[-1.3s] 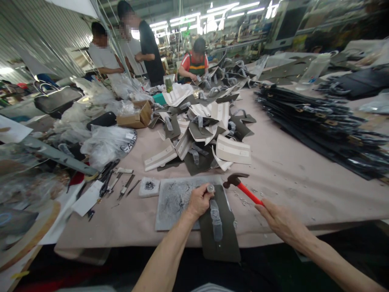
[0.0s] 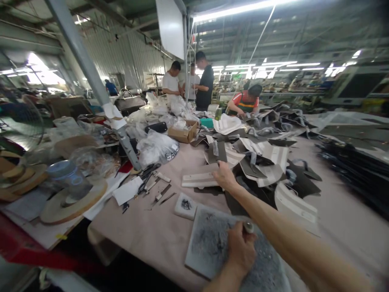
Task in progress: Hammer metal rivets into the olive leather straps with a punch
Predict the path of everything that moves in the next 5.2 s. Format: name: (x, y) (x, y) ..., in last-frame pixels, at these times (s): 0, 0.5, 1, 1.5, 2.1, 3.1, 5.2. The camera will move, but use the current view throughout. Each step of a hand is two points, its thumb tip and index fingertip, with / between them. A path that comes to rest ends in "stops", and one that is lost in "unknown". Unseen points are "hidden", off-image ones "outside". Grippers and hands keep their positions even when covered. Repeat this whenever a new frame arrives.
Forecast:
metal punch: (248, 229) (249, 229) (228, 229) (254, 226) (256, 228) (259, 235) hidden
olive leather panel with strap: (201, 177) (211, 168) (271, 280) (261, 287) (256, 286) (258, 290) hidden
left hand: (253, 237)/(254, 233) (255, 236)/(256, 231) (236, 233)/(233, 230) (267, 235)/(260, 227) (267, 236)/(261, 231) (262, 242)/(266, 243) unknown
right hand: (215, 172)/(217, 163) (225, 165)/(222, 165) outside outside outside/(265, 274) outside unknown

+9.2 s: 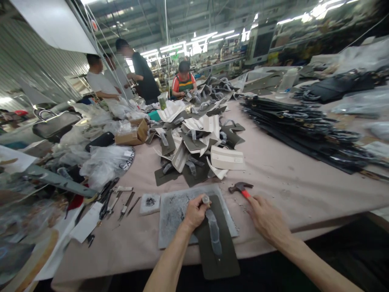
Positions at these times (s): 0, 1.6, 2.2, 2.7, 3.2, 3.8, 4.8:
red and black claw hammer: (256, 207) (257, 211) (257, 211) (257, 211) (257, 211) (263, 212) (243, 185)
metal punch: (205, 200) (194, 192) (194, 194) (181, 193) (198, 196) (201, 197) (204, 201)
olive leather panel with strap: (216, 170) (216, 170) (214, 163) (211, 235) (211, 231) (214, 232) (214, 234)
left hand: (208, 204)/(210, 203) (200, 195)/(199, 194) (201, 195)/(200, 194) (188, 193)/(187, 192) (206, 199)/(203, 197) (206, 200)/(206, 198) (207, 206)/(210, 205)
right hand: (249, 208)/(247, 202) (198, 191)/(196, 188) (209, 175)/(205, 172) (208, 217)/(208, 210) (209, 225)/(211, 213) (258, 211)/(262, 209) (236, 193)/(244, 201)

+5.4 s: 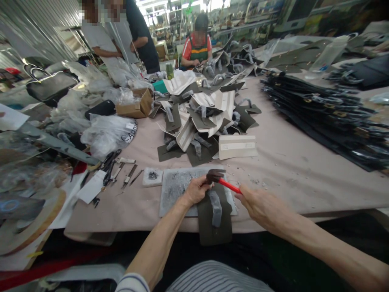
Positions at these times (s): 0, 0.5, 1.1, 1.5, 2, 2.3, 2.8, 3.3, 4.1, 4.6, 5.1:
red and black claw hammer: (242, 193) (271, 199) (271, 199) (271, 199) (271, 199) (268, 198) (265, 200) (283, 169) (263, 193) (267, 199) (267, 199)
metal punch: (208, 182) (208, 181) (190, 152) (200, 173) (203, 174) (205, 175) (211, 177) (211, 178) (210, 179) (192, 171) (190, 171)
olive leather panel with strap: (215, 212) (215, 211) (213, 208) (223, 203) (219, 207) (220, 207) (221, 210) (220, 210) (218, 208) (227, 199) hidden
left hand: (210, 185)/(213, 186) (210, 186)/(213, 178) (201, 156)/(198, 154) (207, 174)/(203, 170) (209, 176)/(207, 174) (211, 177)/(209, 175) (213, 181)/(215, 179) (213, 182)/(216, 181) (213, 183)/(215, 182) (199, 171)/(198, 171) unknown
right hand: (237, 190)/(245, 197) (241, 199)/(232, 189) (217, 200)/(214, 200) (221, 199)/(223, 186) (224, 200)/(224, 188) (260, 197)/(266, 194) (258, 193)/(258, 200) (268, 173)/(271, 183) (246, 194)/(247, 189) (237, 184)/(231, 184) (205, 168)/(202, 163)

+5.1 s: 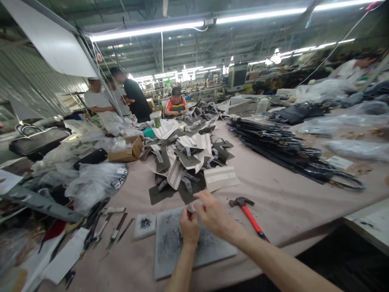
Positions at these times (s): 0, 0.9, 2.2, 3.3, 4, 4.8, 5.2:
red and black claw hammer: (258, 230) (258, 230) (260, 231) (240, 217) (255, 224) stops
metal punch: (184, 210) (181, 212) (200, 210) (205, 215) (203, 214) (198, 211) (201, 213)
olive leather panel with strap: (221, 178) (214, 217) (213, 249) (214, 253) (214, 249) (218, 251) (220, 252)
right hand: (197, 204)/(194, 200) (230, 217)/(217, 211) (258, 233)/(260, 230) (235, 218)/(242, 225) (219, 249)/(209, 248) (208, 238)/(211, 231) (230, 229)/(231, 218)

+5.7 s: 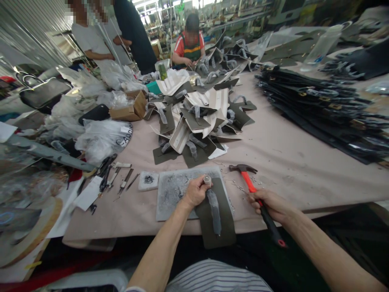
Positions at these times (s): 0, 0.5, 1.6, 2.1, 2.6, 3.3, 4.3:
red and black claw hammer: (255, 196) (256, 185) (256, 193) (256, 193) (256, 193) (256, 193) (260, 196)
metal punch: (206, 181) (208, 184) (208, 184) (198, 183) (189, 181) (175, 181) (197, 176)
olive leather panel with strap: (216, 213) (216, 216) (213, 216) (198, 182) hidden hidden hidden
olive leather panel with strap: (197, 152) (197, 152) (197, 152) (197, 152) (190, 151) (206, 196) (207, 210)
right hand: (248, 194)/(251, 195) (251, 187)/(259, 196) (213, 209)/(204, 209) (208, 164)/(205, 165) (173, 163)/(176, 154) (205, 192)/(205, 183) (258, 199)/(262, 198)

